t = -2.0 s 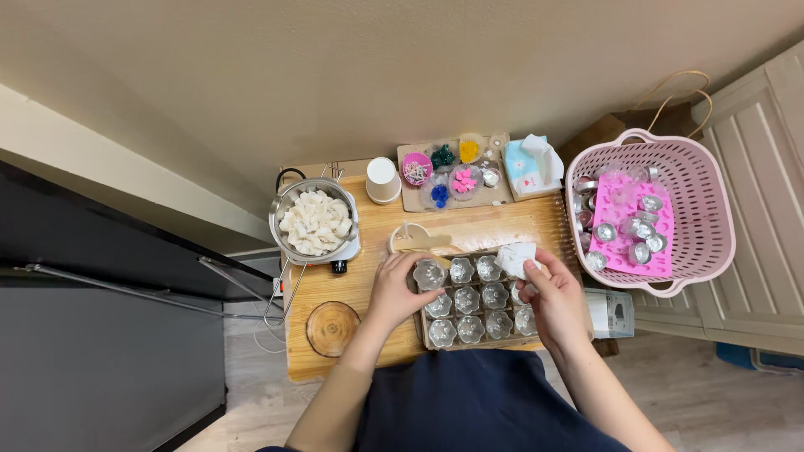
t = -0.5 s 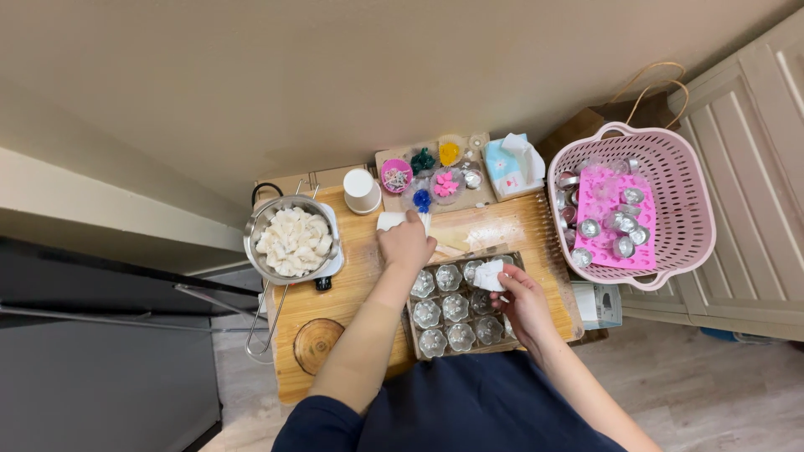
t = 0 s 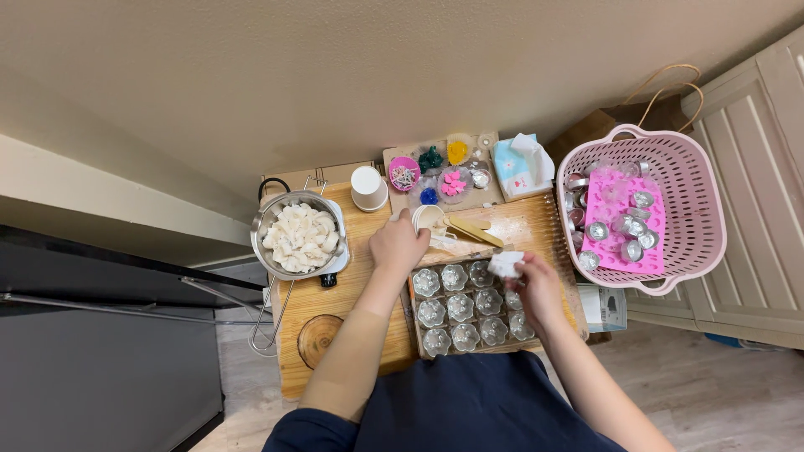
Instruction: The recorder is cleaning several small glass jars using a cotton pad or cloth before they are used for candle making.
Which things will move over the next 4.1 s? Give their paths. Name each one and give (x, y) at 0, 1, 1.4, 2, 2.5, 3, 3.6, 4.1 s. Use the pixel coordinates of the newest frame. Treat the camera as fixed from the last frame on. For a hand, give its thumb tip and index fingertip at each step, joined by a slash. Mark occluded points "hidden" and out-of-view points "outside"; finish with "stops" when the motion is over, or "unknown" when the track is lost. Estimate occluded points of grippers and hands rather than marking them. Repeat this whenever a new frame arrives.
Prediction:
white cotton pad: (505, 264) hidden hidden hidden (511, 287) (518, 302) (508, 299) (501, 305)
small scalloped glass jar: (454, 276) (454, 276) (454, 276) (454, 276) (454, 276) (463, 263) (480, 263) (481, 265)
white paper cup: (428, 222) (421, 216) (415, 216) (405, 214) (413, 210) stops
flat wooden stirring stick: (475, 232) (461, 219) (434, 213) (427, 210) stops
left hand: (424, 229)/(406, 220) (412, 223)/(400, 213) (408, 228)/(404, 220) (402, 226)/(395, 216) (444, 267)/(436, 254) (468, 279)/(458, 277) (478, 286)/(476, 278) (503, 293)/(487, 240)
right hand: (520, 263)/(516, 258) (483, 230)/(488, 222) (476, 223)/(475, 216) (420, 205)/(432, 189) (504, 255)/(495, 270) (520, 267)/(506, 282) (503, 258)/(485, 271) (511, 240)/(476, 255)

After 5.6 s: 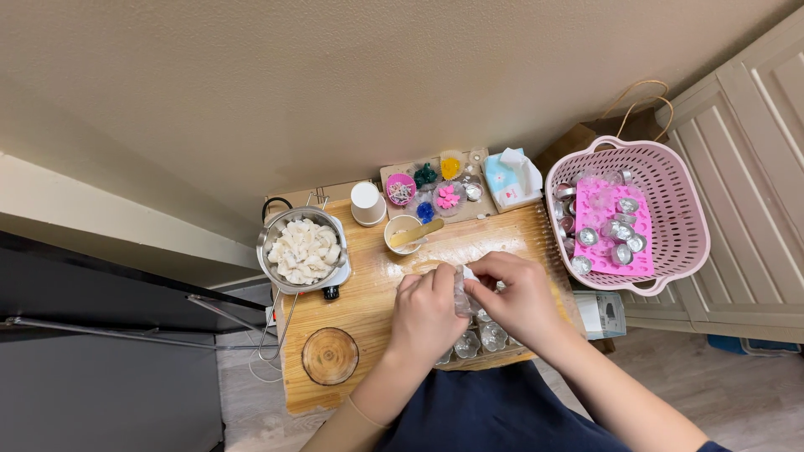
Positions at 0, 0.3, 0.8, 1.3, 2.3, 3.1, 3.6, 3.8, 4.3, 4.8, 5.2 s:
white cotton pad: (469, 274) (465, 283) (463, 267) (454, 302) (456, 289) (456, 294) (452, 299) (460, 276) (451, 282) (457, 276) (448, 285)
small scalloped glass jar: (462, 296) (465, 306) (462, 290) (451, 322) (460, 309) (458, 301) (454, 306) (456, 283) (453, 290) (454, 281) (448, 290)
left hand: (458, 288)/(453, 277) (475, 305)/(459, 295) (478, 291)/(451, 269) (446, 356)/(451, 333) (460, 332)/(453, 310) (457, 321)/(447, 304) (451, 347)/(455, 332) (461, 289)/(442, 274) (450, 319)/(449, 301) (462, 298)/(449, 277) (445, 319)/(444, 304)
right hand: (469, 287)/(472, 275) (472, 287)/(469, 271) (464, 274)/(468, 264) (457, 305)/(462, 293) (463, 294)/(461, 282) (466, 290)/(467, 281) (458, 298)/(459, 286) (465, 276)/(468, 269) (458, 281)/(457, 273) (459, 272)/(465, 269) (452, 282)/(456, 275)

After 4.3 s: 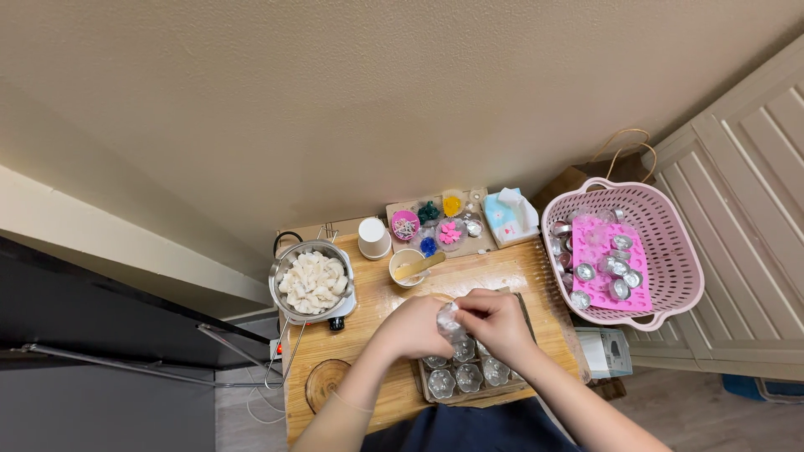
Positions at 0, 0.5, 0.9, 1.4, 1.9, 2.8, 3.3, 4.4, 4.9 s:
white cotton pad: (450, 314) (456, 308) (447, 316) (460, 297) (448, 320) (459, 320) (459, 301) (448, 325) (442, 308)
small scalloped glass jar: (451, 321) (452, 313) (447, 321) (458, 304) (448, 332) (464, 331) (453, 315) (453, 345) (447, 326)
left hand: (448, 351)/(447, 333) (460, 329)/(448, 309) (443, 351)/(443, 335) (463, 305)/(449, 298) (435, 365)/(434, 345) (460, 359)/(454, 340) (469, 337)/(455, 319) (457, 375)/(452, 359) (467, 332)/(441, 301)
right hand: (457, 313)/(455, 305) (458, 304)/(464, 301) (450, 313)/(455, 307) (463, 296)/(467, 291) (452, 316)/(452, 307) (465, 317)/(483, 304) (460, 304)/(473, 284) (457, 321)/(456, 312) (452, 310)/(453, 299)

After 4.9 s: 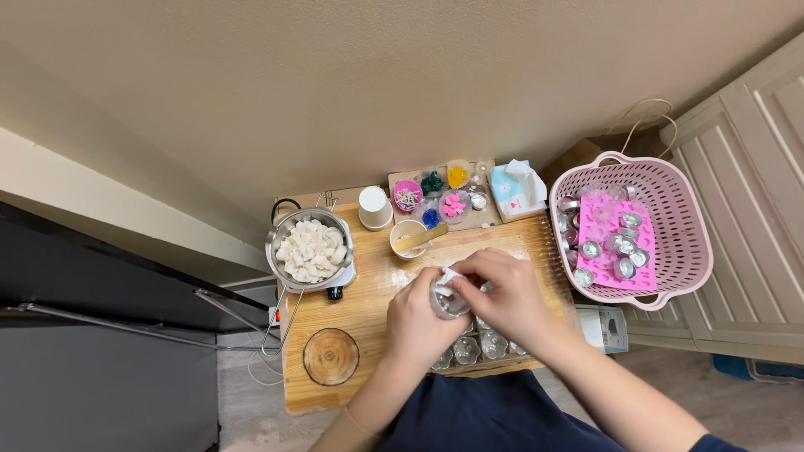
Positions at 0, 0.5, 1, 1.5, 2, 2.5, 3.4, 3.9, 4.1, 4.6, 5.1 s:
white cotton pad: (445, 280) (441, 307) (452, 286) (504, 250) (449, 290) (448, 276) (452, 276) (447, 301) (449, 302) (458, 304) (463, 299)
small scalloped glass jar: (450, 298) (445, 321) (448, 303) (440, 298) (446, 311) (437, 290) (436, 287) (437, 282) (439, 283) (448, 286) (452, 287)
left hand: (470, 304)/(444, 273) (447, 355)/(441, 339) (471, 322)/(450, 286) (471, 323)/(454, 293) (441, 281)/(448, 284) (438, 268)/(444, 277) (447, 264)/(448, 273) (445, 265)/(445, 274) (443, 266)/(446, 275) (451, 268)/(458, 278) (446, 261)/(457, 275)
right hand: (455, 281)/(457, 271) (452, 306)/(444, 291) (462, 283)/(458, 269) (515, 245)/(495, 246) (464, 305)/(462, 289) (462, 300)/(451, 282) (462, 306)/(449, 290) (452, 298)/(444, 303) (452, 298)/(437, 299) (464, 296)/(456, 308) (476, 292)/(461, 295)

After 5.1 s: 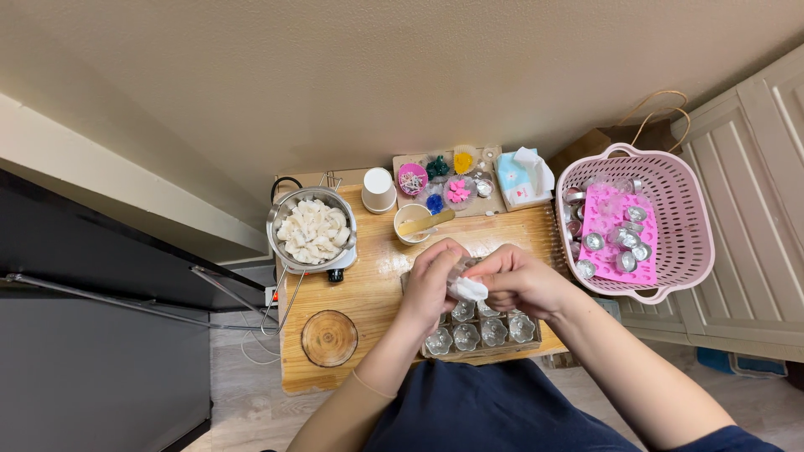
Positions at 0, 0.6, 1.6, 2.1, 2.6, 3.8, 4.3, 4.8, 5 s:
white cotton pad: (469, 289) (506, 260) (483, 268) (458, 271) (458, 289) (471, 274) (463, 290) (462, 282) (472, 296)
small scalloped glass jar: (459, 276) (445, 274) (440, 277) (455, 280) (464, 284) (458, 274) (463, 280) (464, 278) (473, 290)
left hand: (453, 249)/(464, 264) (433, 242)/(455, 259) (421, 240)/(457, 263) (445, 251)/(465, 258) (455, 258)/(469, 269) (449, 245)/(461, 263) (457, 252)/(464, 270) (495, 293)/(481, 260) (508, 308)/(489, 276)
right hand: (482, 283)/(467, 285) (517, 250)/(500, 256) (484, 279)/(479, 256) (464, 283)/(463, 267) (452, 297)/(454, 287) (472, 281)/(468, 264) (468, 296)/(457, 285) (468, 293)/(467, 279) (473, 300)/(466, 295)

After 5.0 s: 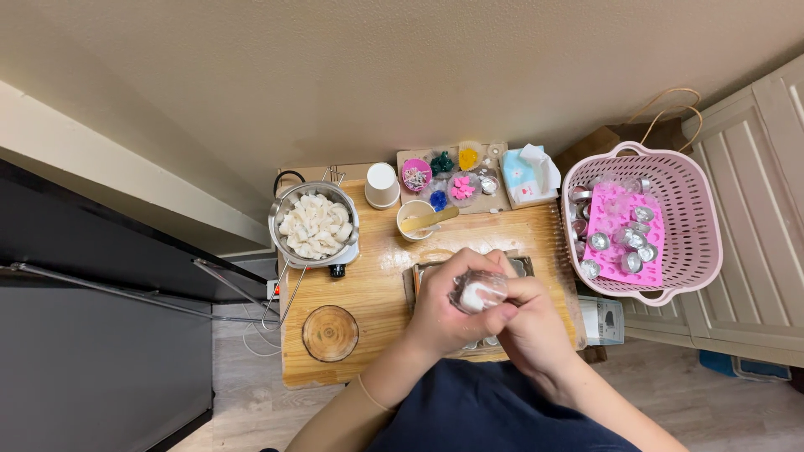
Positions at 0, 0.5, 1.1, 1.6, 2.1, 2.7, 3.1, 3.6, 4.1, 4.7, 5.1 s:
white cotton pad: (476, 296) (491, 300) (481, 297) (490, 309) (492, 308) (526, 300) (539, 264) (532, 267) (481, 291) (485, 305) (477, 304)
small scalloped glass jar: (477, 291) (483, 298) (482, 300) (485, 309) (479, 307) (472, 300) (467, 289) (472, 292) (484, 293) (489, 304) (485, 302)
left hand: (513, 310)/(494, 277) (511, 313)/(496, 274) (513, 334)/(499, 271) (526, 334)/(508, 284) (518, 334)/(501, 280) (504, 337)/(494, 272) (503, 339)/(491, 258) (510, 337)/(482, 262) (512, 325)/(485, 261) (506, 318)/(508, 257) (504, 312)/(502, 273)
right hand: (477, 300)/(470, 296) (503, 309)/(494, 302) (489, 308)/(482, 288) (484, 317)/(477, 310) (504, 310)/(492, 306) (527, 301)/(510, 292) (547, 254)/(531, 257) (536, 280)/(541, 259) (519, 308)/(500, 291) (497, 311)/(492, 309) (487, 313)/(480, 298)

